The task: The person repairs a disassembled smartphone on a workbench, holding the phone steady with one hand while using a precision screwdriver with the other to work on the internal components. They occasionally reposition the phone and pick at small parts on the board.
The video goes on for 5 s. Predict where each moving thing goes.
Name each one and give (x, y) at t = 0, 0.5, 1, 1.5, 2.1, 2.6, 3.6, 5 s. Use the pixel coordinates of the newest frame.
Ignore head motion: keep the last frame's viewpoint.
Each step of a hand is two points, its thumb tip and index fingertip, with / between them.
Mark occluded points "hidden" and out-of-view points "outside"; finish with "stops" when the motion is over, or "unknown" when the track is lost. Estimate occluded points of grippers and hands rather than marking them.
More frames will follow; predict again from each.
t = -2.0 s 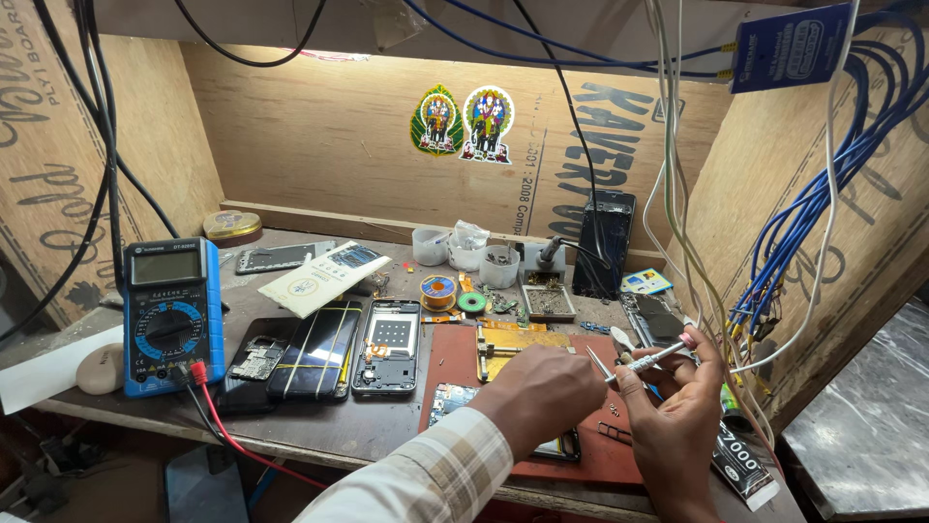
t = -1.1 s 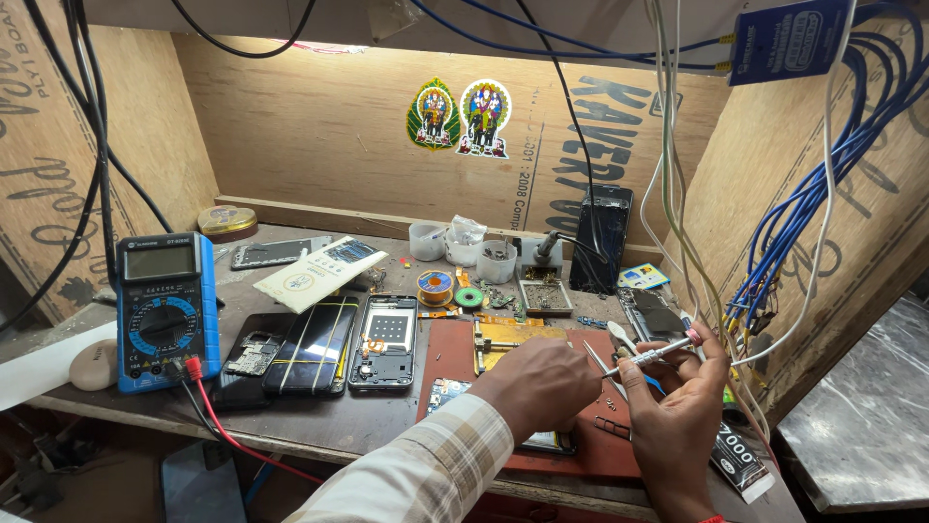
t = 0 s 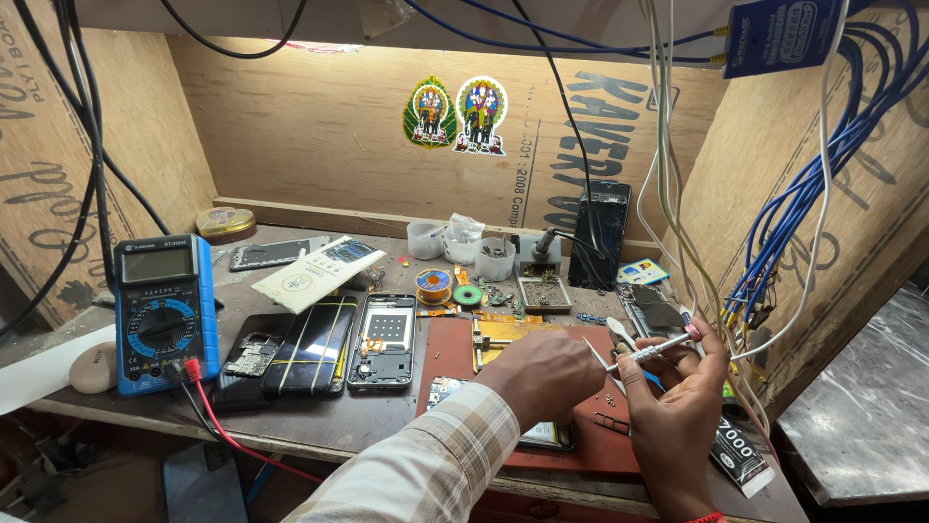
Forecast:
silver precision screwdriver with pink cap: (653, 350) (648, 353) (614, 358) (615, 359) (624, 358) (660, 355) (662, 355) (533, 330)
left hand: (560, 395)/(561, 392) (560, 407)/(548, 396) (501, 382)/(480, 376) (406, 369)/(380, 375) (407, 371)/(383, 352) (409, 373)/(384, 351) (408, 373)/(384, 353) (413, 363)/(386, 354)
right hand: (624, 360)/(687, 320) (624, 359)/(688, 319) (597, 372)/(648, 314) (598, 373)/(642, 313) (606, 365)/(657, 310) (643, 358)/(711, 316) (645, 359)/(713, 320) (519, 345)/(555, 285)

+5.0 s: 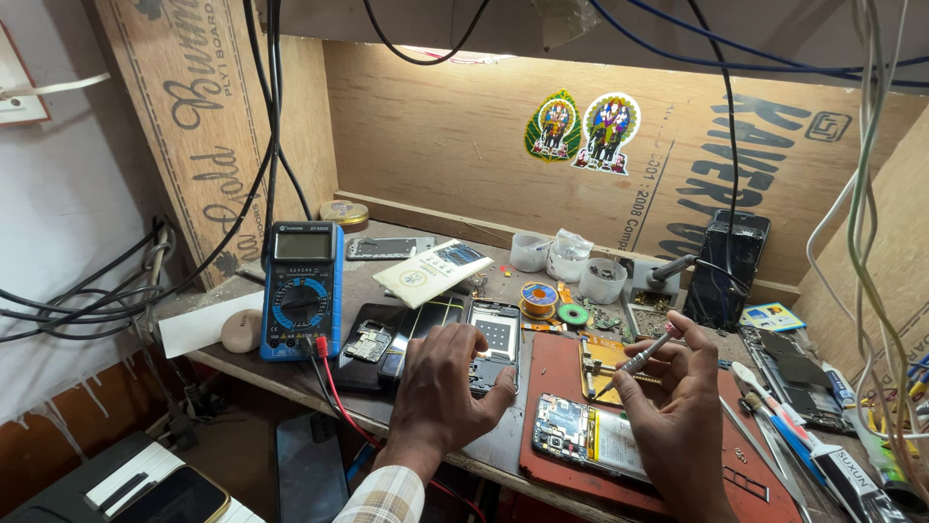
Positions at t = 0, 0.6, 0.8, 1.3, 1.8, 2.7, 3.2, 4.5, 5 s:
silver precision screwdriver with pink cap: (637, 360) (635, 362) (636, 363) (626, 361) (606, 359) stops
right hand: (620, 374)/(668, 317) (617, 376)/(664, 320) (619, 377)/(663, 321) (611, 375)/(653, 311) (596, 375)/(618, 304) (591, 372)/(599, 305) (596, 376)/(611, 303) (585, 372)/(605, 303) (591, 379)/(604, 307)

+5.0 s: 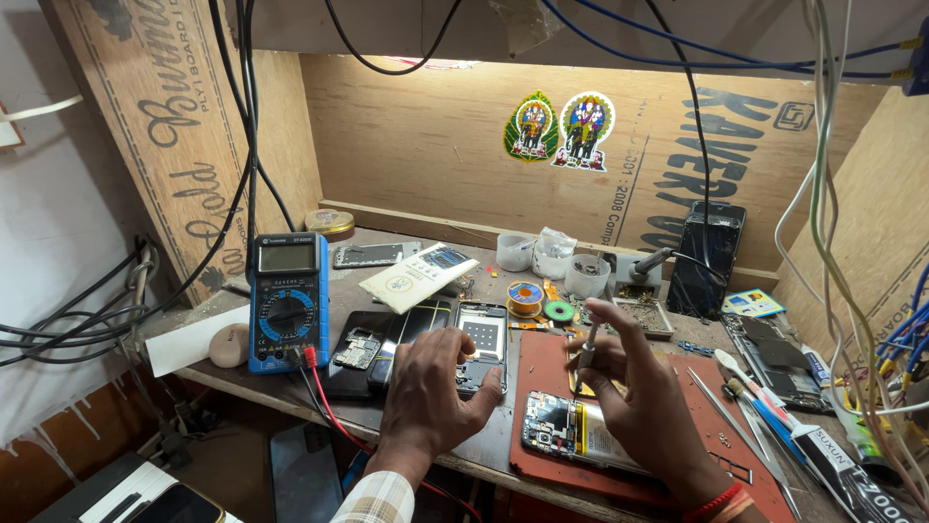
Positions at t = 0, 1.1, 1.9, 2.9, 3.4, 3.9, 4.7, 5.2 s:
silver precision screwdriver with pink cap: (586, 356) (585, 361) (600, 351) (730, 390) (746, 387) (648, 354) (587, 353) (585, 357)
left hand: (495, 373)/(468, 361) (523, 465)/(526, 400) (519, 461)/(523, 401) (506, 455)/(506, 401) (510, 454)/(510, 393) (522, 469)/(520, 395) (529, 478)/(525, 400) (531, 478)/(526, 401)
right hand: (580, 374)/(589, 303) (573, 372)/(595, 306) (595, 361)/(628, 296) (716, 405)/(762, 340) (733, 398)/(792, 336) (637, 364)/(682, 315) (580, 355)/(620, 318) (581, 356)/(618, 317)

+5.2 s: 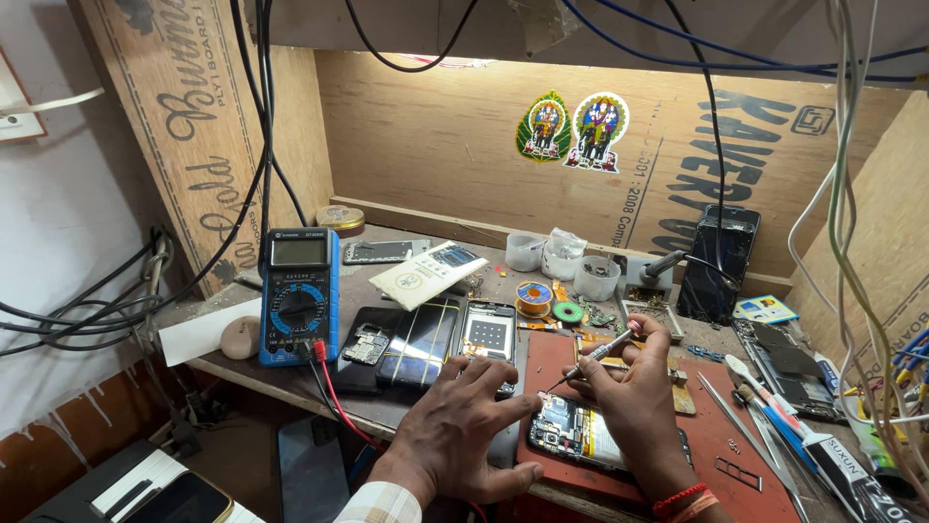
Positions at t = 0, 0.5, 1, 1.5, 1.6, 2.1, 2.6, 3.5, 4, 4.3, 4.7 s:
silver precision screwdriver with pink cap: (592, 359) (598, 355) (593, 351) (571, 353) (565, 352) (550, 347) (557, 342) (559, 346) stops
right hand: (589, 357)/(627, 319) (589, 357)/(630, 318) (582, 356)/(623, 303) (570, 366)/(588, 297) (558, 362)/(572, 299) (546, 359)/(542, 290) (549, 357)/(555, 287) (551, 356)/(557, 286) (549, 359)/(561, 288) stops

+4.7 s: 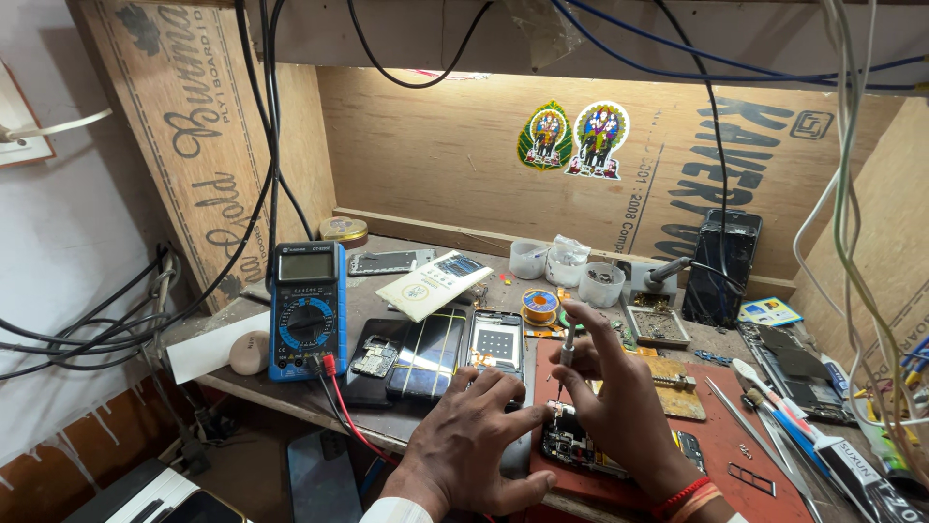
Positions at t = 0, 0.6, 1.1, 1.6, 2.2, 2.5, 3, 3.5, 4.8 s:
silver precision screwdriver with pink cap: (566, 357) (564, 361) (741, 370) (791, 398) (789, 395) (753, 375) (608, 371) (595, 387) (596, 384)
left hand: (550, 483)/(544, 415) (547, 482)/(545, 414) (543, 481)/(530, 401) (533, 473)/(523, 395) (530, 473)/(519, 399) (534, 474)/(525, 403) (542, 480)/(532, 408) stops
right hand: (556, 371)/(568, 303) (566, 376)/(561, 308) (725, 384)/(779, 320) (773, 400)/(830, 352) (776, 398)/(837, 350) (740, 381)/(802, 329) (595, 382)/(629, 318) (583, 398)/(616, 333) (589, 392)/(620, 332)

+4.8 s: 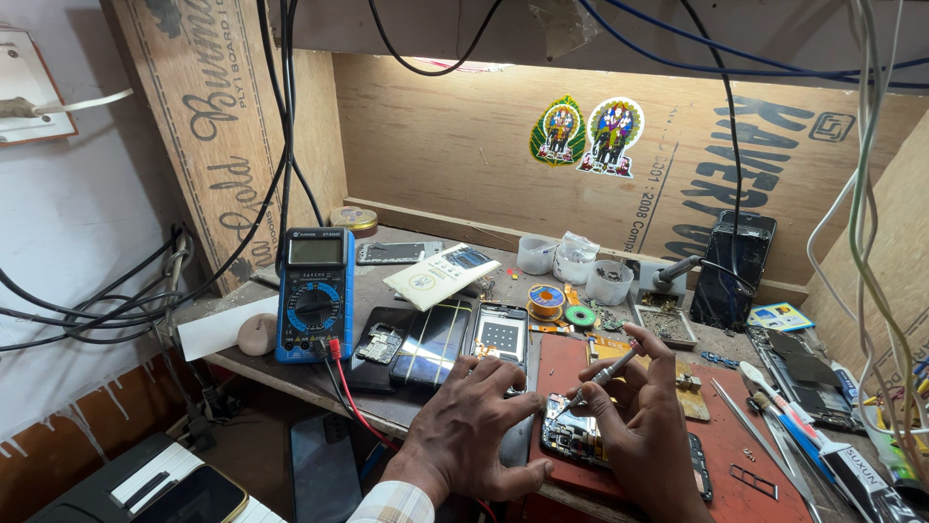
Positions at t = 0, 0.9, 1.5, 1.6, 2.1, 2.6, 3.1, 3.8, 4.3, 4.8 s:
silver precision screwdriver with pink cap: (598, 381) (582, 375) (570, 379) stops
right hand: (591, 389)/(625, 329) (567, 389)/(601, 322) (558, 404)/(578, 334) (564, 401)/(580, 332) (567, 399)/(590, 330) (557, 407)/(591, 333) (555, 401)/(587, 327) (566, 397)/(592, 325) stops

